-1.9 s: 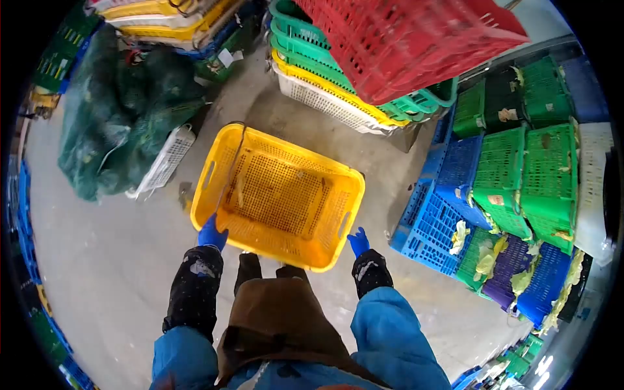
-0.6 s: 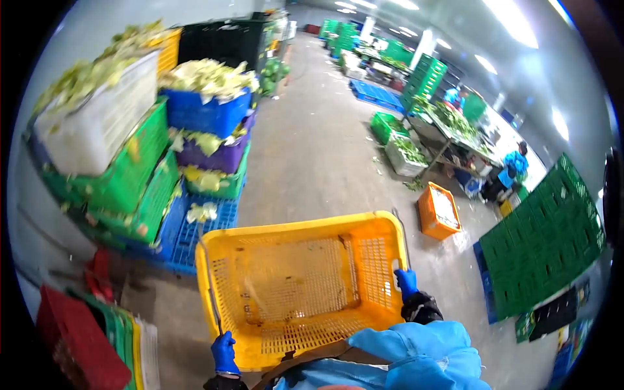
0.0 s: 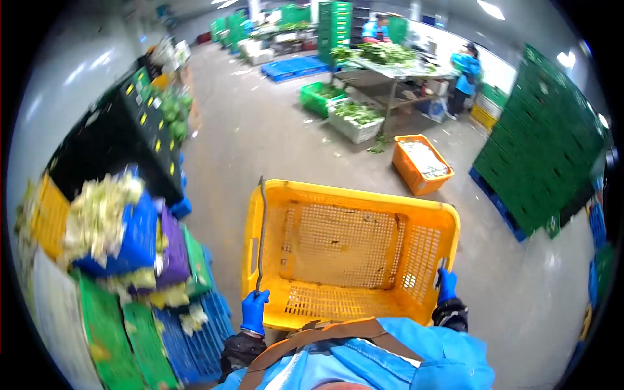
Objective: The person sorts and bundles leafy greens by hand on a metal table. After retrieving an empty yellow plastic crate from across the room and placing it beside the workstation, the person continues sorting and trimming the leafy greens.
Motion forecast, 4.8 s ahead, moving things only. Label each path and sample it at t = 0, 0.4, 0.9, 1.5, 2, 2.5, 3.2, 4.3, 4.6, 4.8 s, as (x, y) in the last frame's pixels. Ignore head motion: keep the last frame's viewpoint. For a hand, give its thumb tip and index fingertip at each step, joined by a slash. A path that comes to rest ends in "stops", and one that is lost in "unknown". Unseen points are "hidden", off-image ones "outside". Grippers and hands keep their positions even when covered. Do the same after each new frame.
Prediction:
yellow plastic crate: (349, 255) (327, 157) (339, 98) (353, 66) (360, 81) (362, 77) stops
left hand: (266, 295)/(266, 300) (256, 177)/(255, 180) (295, 105)/(293, 106) (326, 73)/(325, 75) (332, 64)/(332, 64) (336, 94)/(335, 96) (412, 41)/(414, 41) unknown
right hand: (440, 270)/(439, 275) (413, 206)/(414, 210) (391, 133)/(391, 136) (389, 97)/(389, 98) (376, 104)/(376, 105) (377, 102)/(380, 106) (431, 110)/(430, 111) unknown

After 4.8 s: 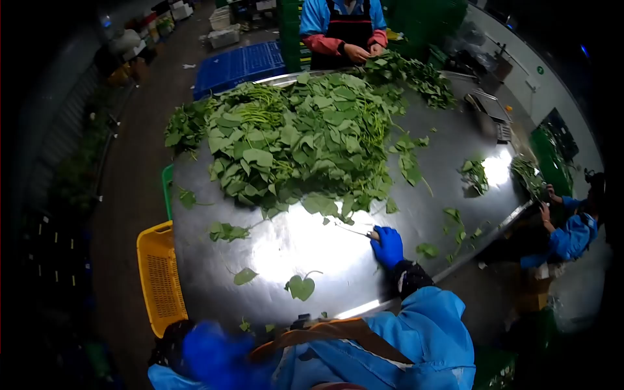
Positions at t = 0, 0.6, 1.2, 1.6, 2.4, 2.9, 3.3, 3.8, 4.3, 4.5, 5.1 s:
bunch of leafy greens: (252, 119) (258, 114) (244, 131) (236, 208) (279, 266) stops
bunch of leafy greens: hidden hidden hidden (255, 117) (259, 113) (257, 110) (227, 96) (252, 228) (269, 277) (284, 299) (317, 314)
left hand: (253, 355)/(253, 352) (258, 128)/(247, 110) (243, 116)/(235, 102) (250, 228)/(253, 213) (260, 127)/(256, 98) (253, 102)/(256, 90) (197, 45)/(200, 48) (173, 174)/(216, 148) (238, 247)/(243, 233) (266, 271)/(268, 251) (324, 300)/(325, 282)
right hand: (374, 241)/(376, 230) (373, 237)/(375, 226) (374, 237)/(374, 226) (374, 238)/(375, 227) (373, 237)/(375, 225) (373, 237)/(374, 226) (376, 238)/(377, 230) (376, 240)/(379, 229) (320, 295)/(313, 292) (312, 277)/(305, 253) (310, 292)/(305, 271)

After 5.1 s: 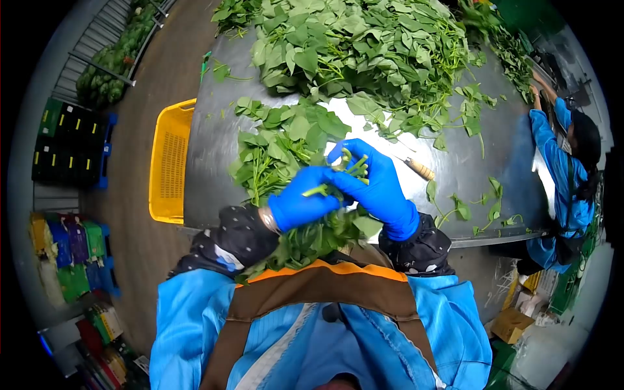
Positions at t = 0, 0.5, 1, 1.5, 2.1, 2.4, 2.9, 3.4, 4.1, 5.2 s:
wooden-handled knife: (412, 165) (412, 165) (412, 165) (412, 165) (412, 165) (414, 166) (399, 155) (354, 169) (362, 178) (440, 211)
bunch of leafy greens: (285, 144) (285, 144) (285, 144) (285, 144) (288, 153) (286, 154) (297, 151) (296, 149) (297, 149) (368, 155)
bunch of leafy greens: (327, 214) (185, 118) (242, 149) (283, 150) (283, 148) (283, 151) (295, 150) (294, 150) (294, 151) (331, 141)
left hand: (340, 204)/(349, 182) (192, 138)/(214, 125) (242, 164)/(254, 160) (323, 168)/(322, 157) (309, 194)/(309, 155) (314, 185)/(312, 163) (336, 174)/(330, 153) (337, 176)/(330, 152) (337, 173)/(328, 151) (343, 184)/(350, 157)
right hand: (330, 180)/(331, 152) (324, 182)/(325, 177) (327, 169)/(326, 155) (368, 173)/(376, 151) (336, 175)/(339, 151) (431, 186)/(437, 170) (405, 166)/(408, 158) (355, 189)/(364, 187) (358, 190)/(366, 186) (383, 190)/(387, 177)

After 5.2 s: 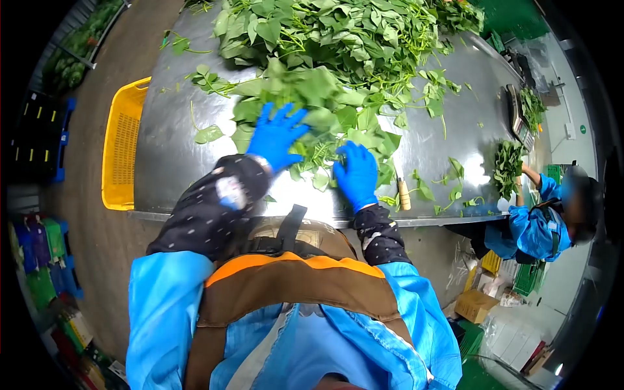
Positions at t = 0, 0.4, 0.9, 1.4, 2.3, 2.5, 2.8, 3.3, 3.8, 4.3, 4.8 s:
bunch of leafy greens: (288, 112) (229, 119) stops
bundle of aligned leafy stems: hidden hidden (288, 107) (278, 131) (186, 130) (174, 139) (170, 144) (175, 144) (179, 122) (171, 136) (142, 151)
left hand: (300, 156)/(307, 127) (226, 185)/(220, 167) (256, 166)/(258, 178) (281, 143)/(292, 145) (207, 154)/(217, 148) (193, 149)/(200, 142) (184, 156)/(186, 147) (188, 157)/(192, 150) (189, 142)/(201, 139) (180, 146)/(191, 144) (155, 158)/(160, 150)
right hand: (342, 163)/(346, 150) (351, 157)/(350, 145) (302, 152)/(301, 159) (290, 187)/(288, 191) (219, 167)/(220, 166) (253, 134)/(246, 131) (253, 143)/(249, 125) (237, 150)/(239, 140) (198, 160)/(202, 154) (196, 169)/(197, 169) (231, 174)/(247, 176)

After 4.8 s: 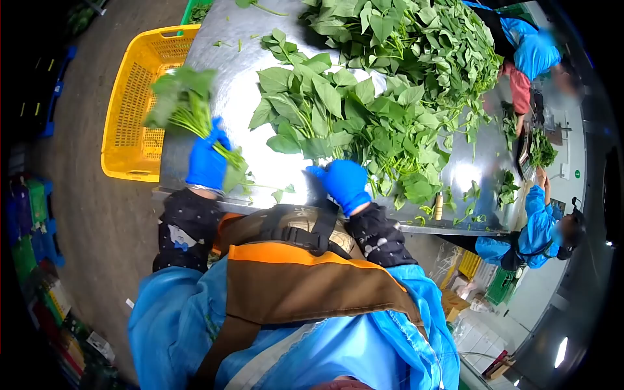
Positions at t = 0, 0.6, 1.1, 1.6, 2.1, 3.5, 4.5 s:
bundle of aligned leafy stems: (195, 119) (224, 132) (207, 119) (192, 123) (239, 122) (214, 118) (246, 121)
left hand: (217, 131)/(221, 122) (260, 141)/(274, 135) (234, 115)/(242, 116) (218, 120)/(226, 115) (273, 134)/(277, 123) (238, 125)/(246, 114) (284, 127)/(295, 121)
right hand: (315, 168)/(329, 173) (323, 173)/(320, 186) (312, 174)/(308, 174) (339, 146)/(338, 165) (337, 167)/(336, 186) (311, 131)/(322, 124) (325, 121)/(324, 116)

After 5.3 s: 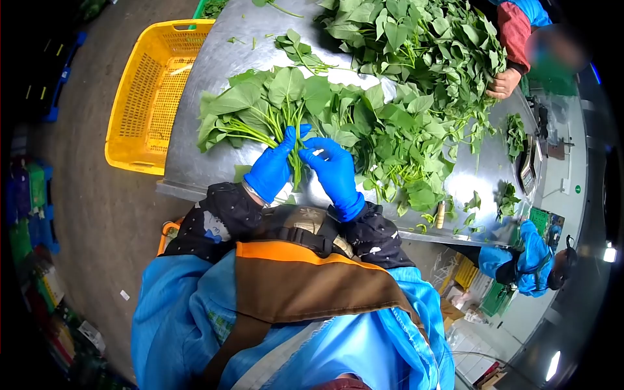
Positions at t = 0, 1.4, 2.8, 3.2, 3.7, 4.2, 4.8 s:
bundle of aligned leafy stems: (263, 117) (254, 116) (284, 119) (281, 115) (188, 98) (216, 104) (220, 97)
left hand: (286, 129)/(307, 131) (304, 138)/(302, 134) (318, 159)/(320, 143) (315, 159)/(315, 143) (229, 98)/(225, 90) (254, 113)/(254, 105) (264, 111)/(265, 104)
right hand: (303, 154)/(306, 146) (358, 160)/(354, 157) (326, 151)/(321, 146) (327, 149)/(327, 144) (316, 174)/(326, 156) (383, 135)/(385, 129) (290, 136)/(303, 136)

